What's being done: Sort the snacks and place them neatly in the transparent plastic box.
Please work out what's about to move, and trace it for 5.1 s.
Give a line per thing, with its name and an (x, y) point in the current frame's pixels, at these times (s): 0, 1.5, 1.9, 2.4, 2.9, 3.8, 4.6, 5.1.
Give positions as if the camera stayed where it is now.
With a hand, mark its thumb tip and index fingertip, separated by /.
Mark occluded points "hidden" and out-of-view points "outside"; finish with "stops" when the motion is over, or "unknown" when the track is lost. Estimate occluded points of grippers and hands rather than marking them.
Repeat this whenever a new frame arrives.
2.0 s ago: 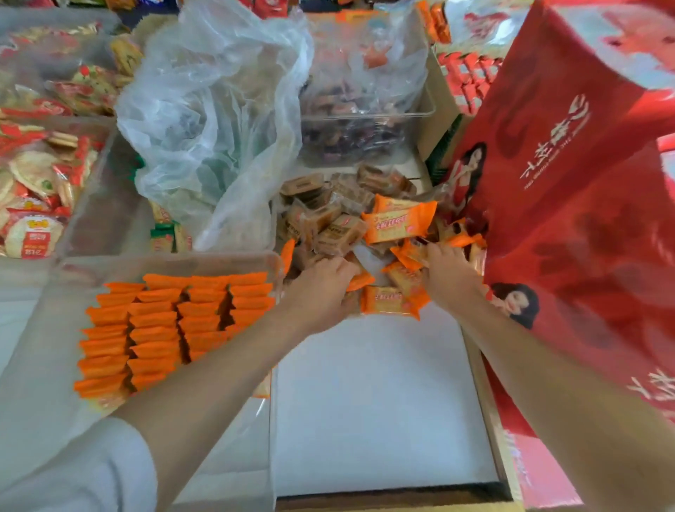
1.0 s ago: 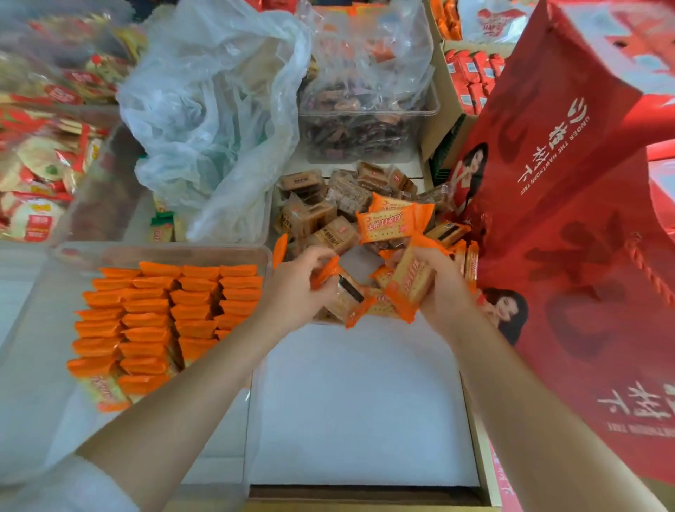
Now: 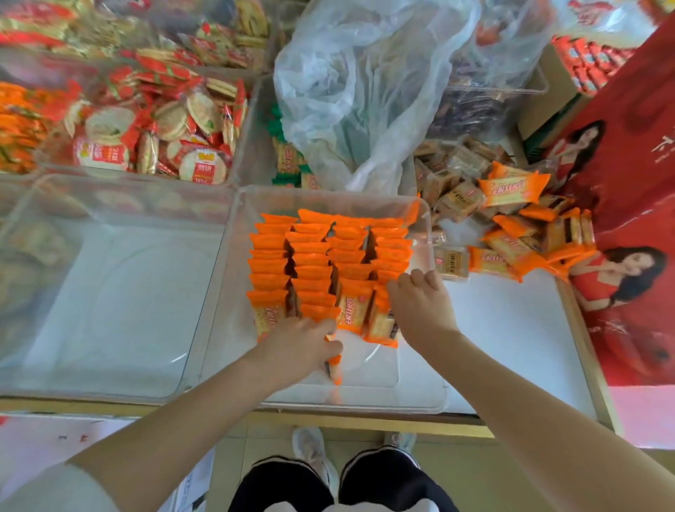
orange cracker packet: (332, 357) (301, 363) (324, 349) (316, 343) (309, 326) stops
orange cracker packet: (382, 317) (365, 370) (376, 320) (350, 323) (367, 313) (401, 292) hidden hidden
orange cracker packet: (513, 251) (513, 251) (513, 251) (513, 251) (504, 238) (540, 223) (480, 272) (296, 346)
orange cracker packet: (521, 229) (521, 229) (521, 229) (521, 229) hidden hidden (499, 238) (384, 311)
left hand: (295, 371)/(314, 364) (310, 358)/(311, 343) (332, 348)/(328, 331) (336, 320)/(340, 304) (419, 286)/(416, 277) (524, 236)/(511, 202) (482, 279)/(458, 227) (307, 362)/(298, 332)
right hand: (416, 327)/(406, 310) (359, 350)/(348, 310) (374, 322)/(372, 288) (394, 318)/(389, 303) (515, 242)/(520, 233) (565, 204)/(562, 214) (487, 255)/(507, 225) (383, 305)/(384, 279)

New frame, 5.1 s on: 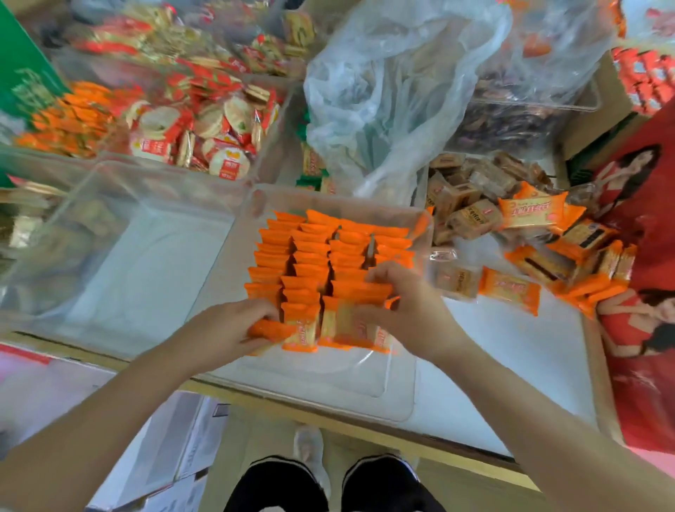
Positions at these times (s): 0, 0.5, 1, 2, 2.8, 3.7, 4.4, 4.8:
orange cracker packet: (270, 335) (256, 322) (258, 321) (258, 321) (258, 321) (258, 321) (258, 321) hidden
orange cracker packet: (356, 315) (296, 342) (301, 348) (301, 348) (301, 348) hidden hidden hidden
orange cracker packet: (509, 289) (509, 289) (509, 289) (514, 294) (329, 320) (337, 347) (333, 364) (333, 364)
orange cracker packet: (538, 264) (538, 264) (538, 264) (545, 263) (413, 280) (373, 345) stops
left hand: (280, 352)/(281, 323) (221, 313)/(236, 309) (338, 317)/(350, 297) (501, 299)/(504, 274) (325, 326)/(318, 284) (327, 356)/(340, 329) (451, 286)/(449, 281) (519, 274)/(524, 263)
right hand: (357, 309)/(362, 284) (305, 327)/(309, 308) (450, 278)/(453, 283) (561, 281)/(550, 262) (420, 270)/(431, 250) (392, 355)/(392, 336) (545, 289)/(555, 269) (584, 312)/(574, 288)

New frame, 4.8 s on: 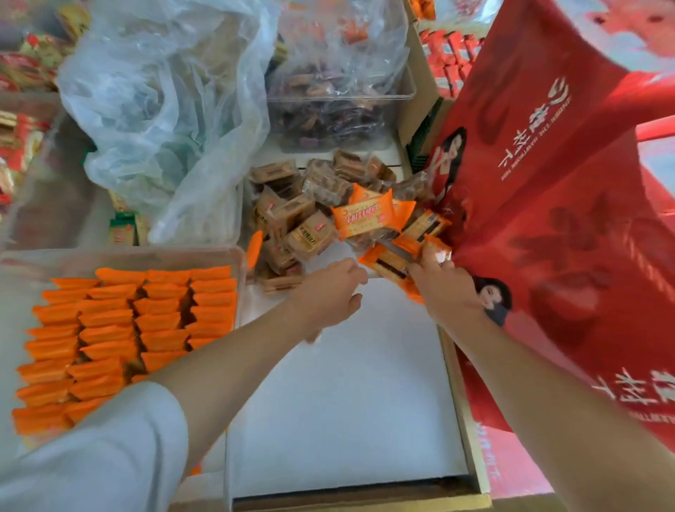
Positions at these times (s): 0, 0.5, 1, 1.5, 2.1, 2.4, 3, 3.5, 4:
orange cracker packet: (387, 264) (400, 270) (350, 301) (92, 420) (19, 478) (29, 479) (31, 483) (34, 448) (34, 448)
orange cracker packet: (435, 253) (431, 262) (399, 279) (191, 350) (78, 443) (91, 469) (123, 455) stops
left hand: (361, 288)/(367, 273) (386, 274)/(398, 245) (359, 316)/(342, 283) (89, 454)/(91, 400) outside (17, 438)/(45, 414) (8, 457)/(27, 437) (155, 395)/(164, 388) (276, 224)/(279, 207)
right hand: (433, 306)/(422, 284) (446, 258)/(450, 241) (434, 248)/(445, 231) (199, 341)/(186, 325) (52, 491)/(51, 434) (27, 498)/(62, 459) (64, 470)/(90, 419) (300, 312)/(309, 300) (362, 227)/(359, 198)

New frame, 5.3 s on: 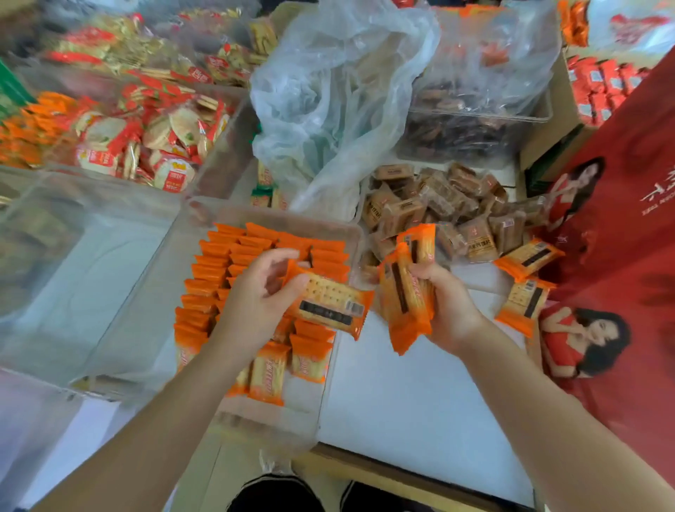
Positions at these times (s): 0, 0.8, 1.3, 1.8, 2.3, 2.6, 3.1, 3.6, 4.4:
orange cracker packet: (329, 301) (176, 365) (160, 372) (157, 368) (155, 380) hidden hidden hidden hidden
orange cracker packet: (402, 298) (238, 351) (217, 366) (204, 370) (195, 371) (207, 376) (218, 373) stops
orange cracker packet: (421, 259) (253, 343) (228, 330) (225, 335) (243, 356) (245, 367) (238, 378) (235, 382) (243, 379)
left hand: (305, 274)/(305, 249) (190, 353)/(209, 345) (144, 357)/(166, 358) (161, 349)/(170, 345) (198, 356)/(219, 322) (211, 364)/(238, 340) (222, 372)/(245, 328) (215, 387)/(236, 345) (208, 408)/(222, 335)
right hand: (405, 270)/(380, 268) (242, 342)/(248, 314) (199, 346)/(245, 308) (212, 343)/(242, 315) (276, 307)/(248, 325) (267, 346)/(267, 335) (256, 362)/(259, 331) (242, 387)/(253, 354) (258, 379)/(270, 338)

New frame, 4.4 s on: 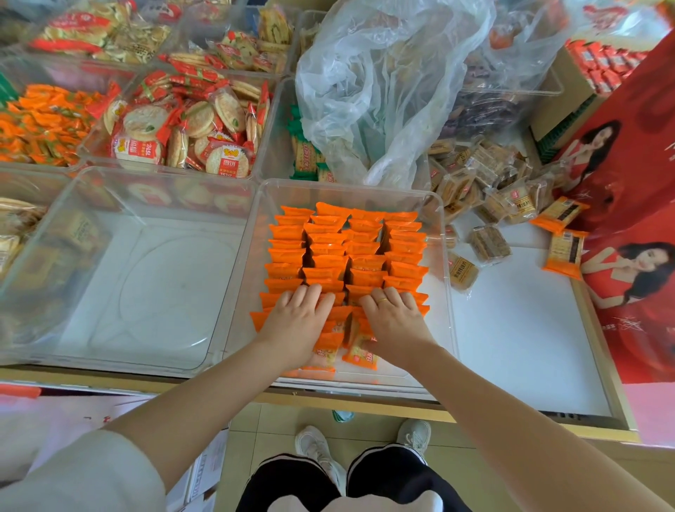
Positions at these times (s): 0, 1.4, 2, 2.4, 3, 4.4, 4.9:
orange cracker packet: (362, 346) hidden hidden hidden (418, 352) hidden hidden
orange cracker packet: (559, 214) (561, 219) (573, 206) (526, 230) (458, 292) (321, 351) (325, 343)
orange cracker packet: (565, 252) (565, 252) (565, 252) (535, 276) (527, 271) (361, 350) (362, 334)
left hand: (323, 383)/(316, 314) (524, 223)/(521, 212) (568, 233)/(545, 196) (529, 249)/(492, 199) (447, 268)/(446, 238) (313, 371)/(331, 299) (298, 380)/(320, 301)
right hand: (361, 350)/(365, 310) (550, 220)/(540, 217) (554, 211)/(547, 211) (522, 258)/(538, 248) (514, 245)/(519, 237) (350, 349)/(356, 305) (376, 365)/(382, 315)

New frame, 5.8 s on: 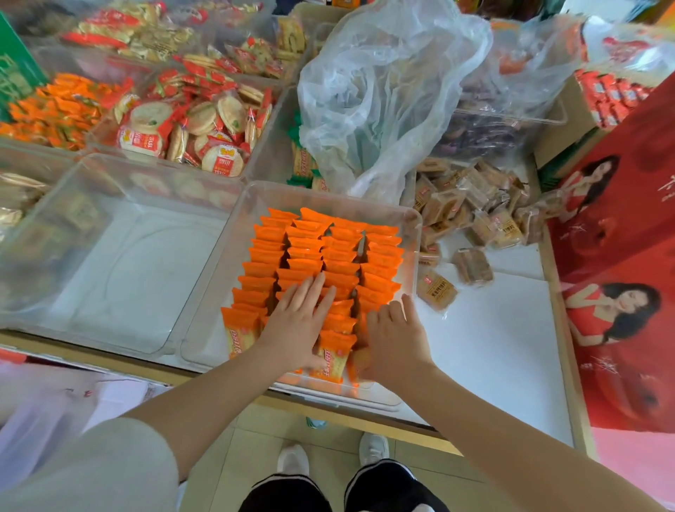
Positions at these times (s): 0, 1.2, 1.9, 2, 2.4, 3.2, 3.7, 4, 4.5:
brown snack in clear wrapper: (436, 290) (436, 290) (436, 290) (436, 290) (410, 277) (317, 227) (117, 235) (119, 215) (149, 220)
brown snack in clear wrapper: (472, 266) (472, 266) (466, 260) (473, 264) (536, 252) (377, 194) (169, 187) (170, 196) (191, 220)
left hand: (333, 355)/(334, 278) (325, 332)/(338, 302) (468, 263)/(455, 261) (468, 261)/(460, 255) (450, 291)/(435, 260) (336, 239)/(323, 216) (114, 231)/(105, 241) (112, 222)/(116, 222) (138, 218)/(155, 210)
right hand: (360, 342)/(370, 303) (379, 323)/(383, 306) (455, 274)/(477, 252) (467, 276)/(482, 256) (544, 253)/(531, 252) (375, 179)/(365, 185) (167, 192)/(168, 180) (166, 205)/(181, 198) (187, 232)/(199, 226)

